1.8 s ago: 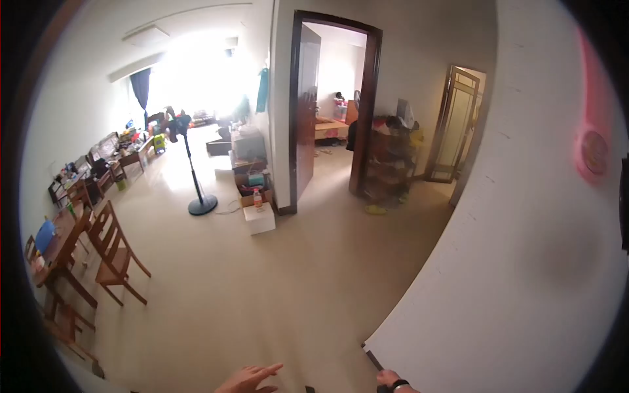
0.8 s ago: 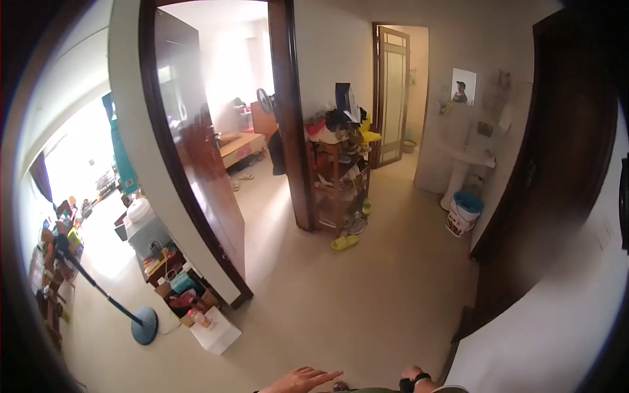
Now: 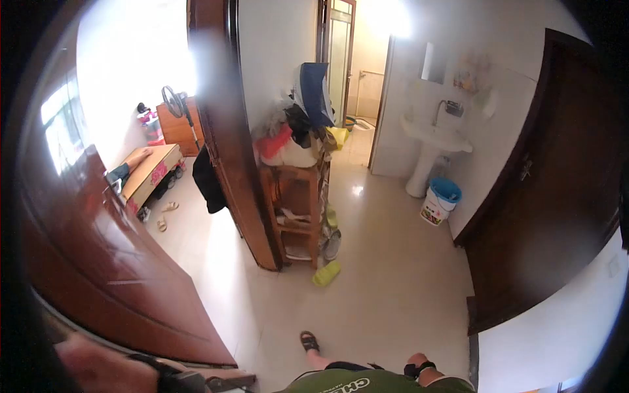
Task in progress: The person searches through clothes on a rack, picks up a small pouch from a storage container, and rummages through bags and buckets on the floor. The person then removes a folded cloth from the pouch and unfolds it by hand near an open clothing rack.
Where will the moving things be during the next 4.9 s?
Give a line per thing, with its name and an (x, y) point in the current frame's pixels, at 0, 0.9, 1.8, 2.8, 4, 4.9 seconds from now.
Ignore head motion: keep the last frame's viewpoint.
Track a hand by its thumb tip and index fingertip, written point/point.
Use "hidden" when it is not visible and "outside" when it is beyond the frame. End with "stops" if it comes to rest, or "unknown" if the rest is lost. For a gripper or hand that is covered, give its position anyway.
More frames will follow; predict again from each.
dark denim jeans: hidden (243, 142) (243, 142) (243, 142) (234, 112) (232, 103)
right hand: (407, 368)/(409, 367) (298, 286)/(300, 285) (233, 252)/(237, 255) (202, 210)/(203, 214) (220, 114)/(227, 104) (236, 106)/(240, 99)

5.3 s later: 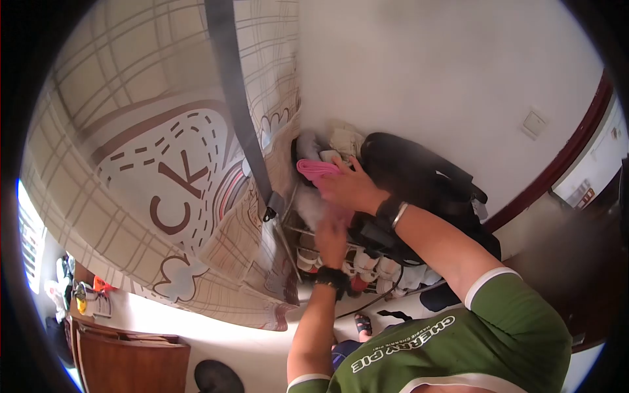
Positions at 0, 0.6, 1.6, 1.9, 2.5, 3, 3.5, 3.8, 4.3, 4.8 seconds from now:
dark denim jeans: (393, 221) (393, 221) (393, 221) (384, 227) (389, 210) (389, 217) (424, 146) (434, 135) (452, 135) (435, 144)
pink cloth: (320, 177) (336, 176) (313, 186) (308, 212) stops
khaki trousers: (346, 140) (346, 140) (346, 140) (346, 140) (346, 140) (346, 140) (346, 140) (346, 140) (356, 166) (360, 174)
left hand: (344, 221)/(327, 207) (323, 238)/(323, 226) (351, 220)/(331, 203) (325, 224)/(335, 216) (345, 228)/(335, 216) (379, 186)/(358, 173) (367, 223)/(367, 218) (409, 242)/(420, 233) (397, 189)/(402, 186) (396, 222)/(407, 210)
right hand: (331, 197)/(321, 181) (355, 181)/(340, 173) (348, 219)/(326, 201) (391, 278)/(365, 251) (419, 197)/(416, 176) (385, 256)/(392, 219) (444, 177)/(445, 168) (456, 170)/(455, 165) (471, 165)/(468, 154) (452, 172)/(452, 166)

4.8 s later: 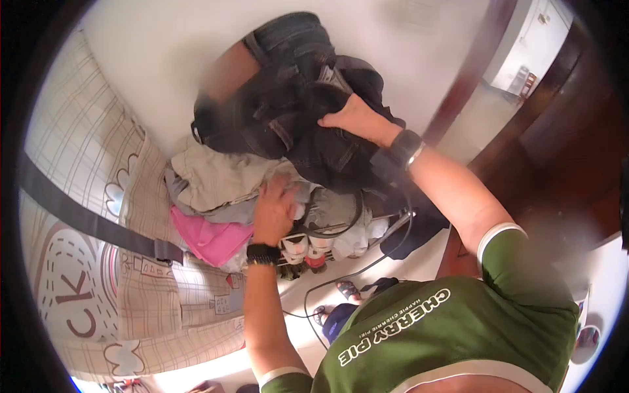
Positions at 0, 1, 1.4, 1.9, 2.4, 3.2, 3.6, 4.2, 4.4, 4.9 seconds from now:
dark denim jeans: (285, 98) (282, 198) (268, 223) stops
khaki trousers: (224, 175) (200, 181) stops
white plastic bag with green print: (354, 241) (354, 241) (354, 241) (350, 239) (363, 240) (358, 248) (368, 313) (336, 338) (329, 344) (330, 333)
left hand: (289, 203)/(294, 186) (322, 379)/(317, 371) (326, 380)/(322, 373) (363, 387)/(360, 382) (354, 381)/(347, 374) (358, 377)/(352, 370) (353, 357)/(341, 349) (323, 361)/(328, 346) stops
right hand: (321, 121)/(324, 111) (298, 227)/(272, 195) (356, 263)/(351, 255) (358, 229)/(355, 228) (380, 256)/(376, 253) (371, 242)/(365, 238) (377, 304)/(369, 291) (360, 314)/(349, 316) (363, 344)/(340, 328) (365, 308)/(355, 315)

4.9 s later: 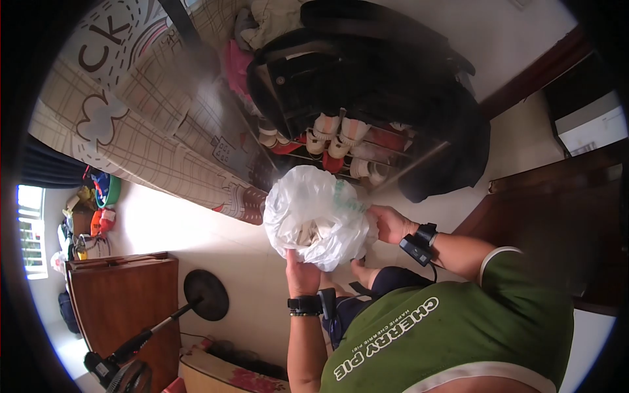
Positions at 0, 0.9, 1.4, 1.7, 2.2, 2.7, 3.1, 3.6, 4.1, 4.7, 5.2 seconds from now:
white plastic bag with green print: (316, 216) (316, 229) (311, 230) (310, 243) (303, 249) (318, 242) (339, 264) (330, 249) (342, 277) (340, 270) (337, 252)
left hand: (288, 245)/(302, 230) (292, 246)/(311, 234) (292, 246)/(311, 231) (287, 252)/(303, 235) (284, 264)/(296, 248) (306, 271)/(303, 259) (330, 285)/(325, 271) (340, 269)/(332, 254) (346, 281)/(340, 275) (342, 276)/(338, 268) (330, 259)/(325, 253)
right hand: (365, 206)/(351, 211) (368, 212)/(353, 210) (342, 247)/(323, 233) (344, 254)/(320, 231) (351, 256)/(335, 229) (346, 248)/(339, 239) (341, 262)/(329, 259) (337, 262)/(326, 260) (384, 152)/(393, 141) (379, 145)/(391, 132) (358, 217)/(356, 189)

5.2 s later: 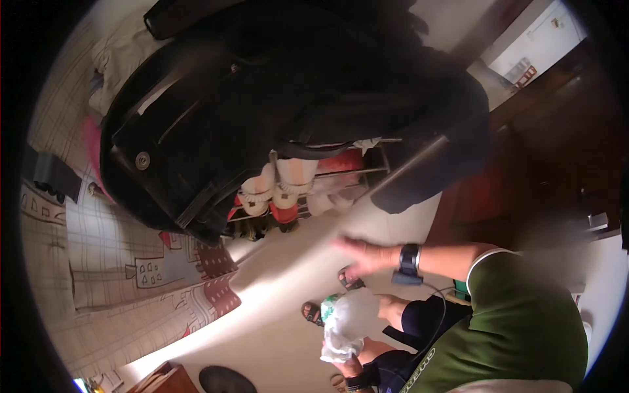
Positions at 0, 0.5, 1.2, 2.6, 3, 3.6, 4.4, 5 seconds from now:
dark denim jeans: (206, 128) (206, 128) (206, 128) (206, 128) (206, 128) (203, 101) (477, 21) (527, 73)
black garment with white tag: (277, 1) (277, 1) (277, 1) (277, 1) (277, 1) outside outside (524, 9)
khaki trousers: (120, 59) (120, 59) (120, 59) (120, 59) (120, 59) (120, 59) (120, 59) (211, 43)
white plastic bag with green print: (346, 324) (340, 330) (357, 169) (352, 182) (352, 182) (352, 182) hidden hidden
left hand: (343, 340)/(333, 332) (325, 325)/(332, 312) (341, 328)/(337, 319) (324, 342)/(292, 329) (161, 260)/(143, 243) (122, 43)/(134, 20) (249, 79)/(248, 42) (282, 34)/(299, 9)
right hand: (349, 272)/(332, 242) (358, 336)/(340, 321) (376, 174)/(377, 158) (385, 206)/(364, 181) unknown

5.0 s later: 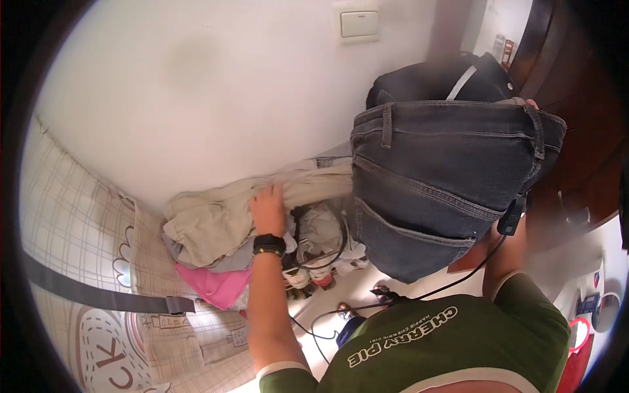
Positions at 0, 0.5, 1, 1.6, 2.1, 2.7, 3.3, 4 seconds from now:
dark denim jeans: (437, 177) (461, 185) (466, 185) (483, 190) (479, 151) (269, 241) (191, 309) (191, 309)
black garment with white tag: (442, 81) (487, 100) (489, 107) (504, 128) (495, 80) (317, 152) (300, 162) (300, 162)
pink cloth: (214, 285) (214, 285) (214, 285) (214, 285) (214, 285) (213, 284) (198, 272) (235, 223)
khaki trousers: (241, 211) (284, 166) (272, 199) (281, 189) (263, 198) (263, 198) (205, 219) hidden
gray garment: (228, 260) (228, 260) (228, 260) (228, 260) (228, 260) (228, 260) (180, 227) (236, 166)
left hand: (280, 203)/(282, 182) (242, 165)/(245, 159) (344, 220)/(356, 199) (324, 182)/(331, 167) (356, 216)/(361, 205) (236, 297)/(216, 289) (197, 239)/(186, 235) (258, 251)/(254, 234)
right hand: (530, 127)/(520, 101) (549, 144)/(540, 118) (550, 147)/(544, 123) (557, 162)/(555, 139) (552, 112)/(553, 90) (291, 213)/(283, 205) (272, 241)/(241, 201) (242, 193)/(237, 180)

